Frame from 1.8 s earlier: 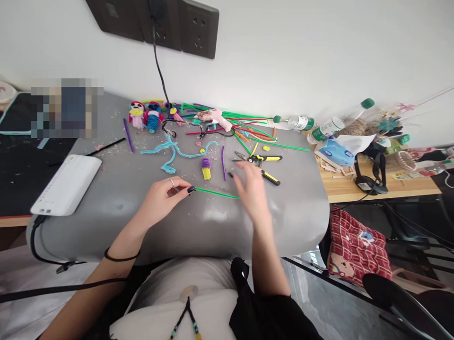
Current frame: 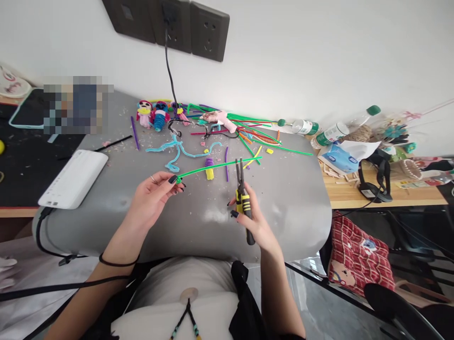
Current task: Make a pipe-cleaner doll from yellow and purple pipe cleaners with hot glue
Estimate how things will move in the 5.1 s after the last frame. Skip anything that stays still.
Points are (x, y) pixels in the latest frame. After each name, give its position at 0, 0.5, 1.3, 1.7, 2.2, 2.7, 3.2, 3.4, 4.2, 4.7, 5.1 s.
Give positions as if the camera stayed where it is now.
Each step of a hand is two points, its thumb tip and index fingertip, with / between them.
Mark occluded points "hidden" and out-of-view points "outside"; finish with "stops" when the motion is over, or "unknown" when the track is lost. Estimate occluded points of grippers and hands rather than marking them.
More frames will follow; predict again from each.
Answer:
green pipe cleaner with coiled end: (216, 166) (209, 165) (219, 164) (223, 169) (221, 175) (217, 176) (201, 176) (202, 176) (212, 183) (214, 194) (213, 193)
yellow and black snips: (243, 200) (265, 190) (279, 180) (232, 210) (232, 204) (232, 204) (239, 200) (274, 175) (287, 170) stops
left hand: (178, 180)/(175, 179) (179, 178)/(173, 181) (179, 179)/(175, 180) (185, 179)/(178, 181) (187, 183)/(181, 184) (189, 183)/(183, 185) (186, 182)/(180, 183) (186, 183)/(180, 183) (197, 186)/(192, 189) (213, 196)/(212, 197) (209, 195)/(209, 199)
right hand: (233, 215)/(237, 187) (254, 197)/(262, 180) (272, 185)/(279, 177) (227, 225)/(226, 204) (225, 213)/(224, 200) (224, 214)/(225, 201) (232, 212)/(235, 196) (264, 185)/(274, 175) (229, 183)/(230, 180) (217, 191)/(217, 193) (223, 193)/(215, 194)

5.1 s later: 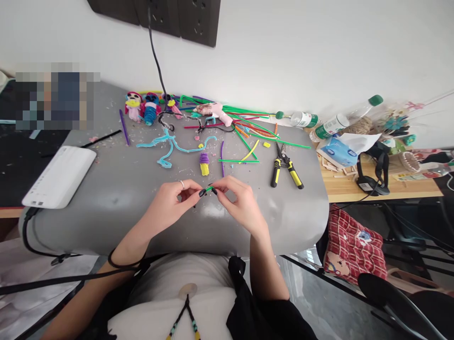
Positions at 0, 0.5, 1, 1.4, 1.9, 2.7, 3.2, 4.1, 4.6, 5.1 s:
green pipe cleaner with coiled end: (207, 190) (207, 191) (209, 191) (205, 187) (208, 188) (205, 194) (200, 209) (203, 190) (210, 186) (223, 187)
left hand: (203, 192)/(203, 196) (201, 194)/(202, 197) (206, 195)/(206, 201) (202, 189)/(202, 192) (203, 194)/(201, 200) (202, 198)/(198, 205) (203, 200)/(199, 208) (202, 183)/(192, 183) (198, 186)/(194, 187) (201, 190)/(201, 191)
right hand: (217, 189)/(209, 191) (217, 193)/(209, 196) (215, 189)/(213, 198) (220, 189)/(214, 184) (215, 192)/(207, 190) (213, 193)/(204, 190) (212, 193)/(204, 195) (201, 199)/(205, 193) (220, 187)/(220, 186) (219, 186)/(216, 186)

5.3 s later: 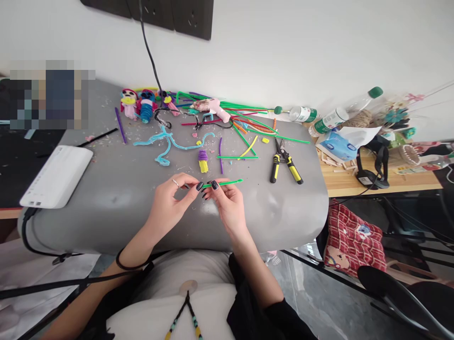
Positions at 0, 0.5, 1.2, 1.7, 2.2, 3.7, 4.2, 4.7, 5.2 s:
left hand: (198, 185)/(199, 188) (199, 194)/(201, 201) (199, 185)/(202, 190) (203, 195)/(204, 204) (202, 190)/(207, 191) (200, 184)/(199, 194) (200, 187)/(199, 197) (202, 191)/(202, 200) (202, 186)/(200, 195)
right hand: (214, 182)/(212, 183) (207, 191)/(207, 196) (216, 183)/(213, 188) (209, 187)/(211, 192) (219, 183)/(217, 187) (213, 181)/(213, 194) (210, 184)/(213, 194) (208, 185)/(212, 195) (214, 184)/(212, 193)

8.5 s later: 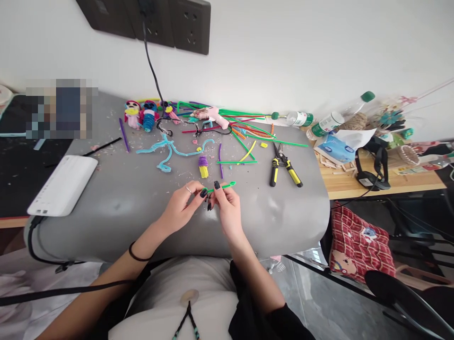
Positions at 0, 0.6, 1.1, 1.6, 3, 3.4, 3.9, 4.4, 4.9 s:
green pipe cleaner with coiled end: (221, 187) (221, 190) (220, 190) (219, 190) (204, 189) (201, 188) stops
right hand: (216, 183)/(213, 199) (215, 185)/(214, 204) (211, 187)/(213, 206) (212, 185)/(210, 202) (212, 192)/(212, 200) (212, 195)/(209, 202) (211, 200)/(213, 209) (213, 195)/(209, 201) (207, 202)/(210, 208)

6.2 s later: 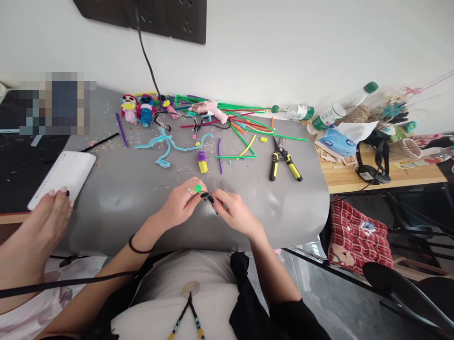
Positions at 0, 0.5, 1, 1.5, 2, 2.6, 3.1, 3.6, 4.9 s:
green pipe cleaner with coiled end: (204, 194) (202, 189) (203, 186) (203, 189) (202, 162) (200, 112) (197, 123) stops
left hand: (204, 190)/(204, 199) (202, 187)/(203, 197) (206, 183)/(203, 194) (203, 186)/(201, 194) (199, 158)/(197, 164) (197, 106)/(195, 113) (191, 123)/(193, 127) (190, 125)/(192, 127) (192, 121)/(189, 133)
right hand: (214, 199)/(217, 208) (213, 198)/(212, 201) (213, 194)/(212, 201) (214, 196)/(218, 205) (212, 170)/(211, 169) (203, 109)/(204, 117) (201, 118)/(204, 129) (201, 117)/(202, 127) (201, 116)/(207, 131)

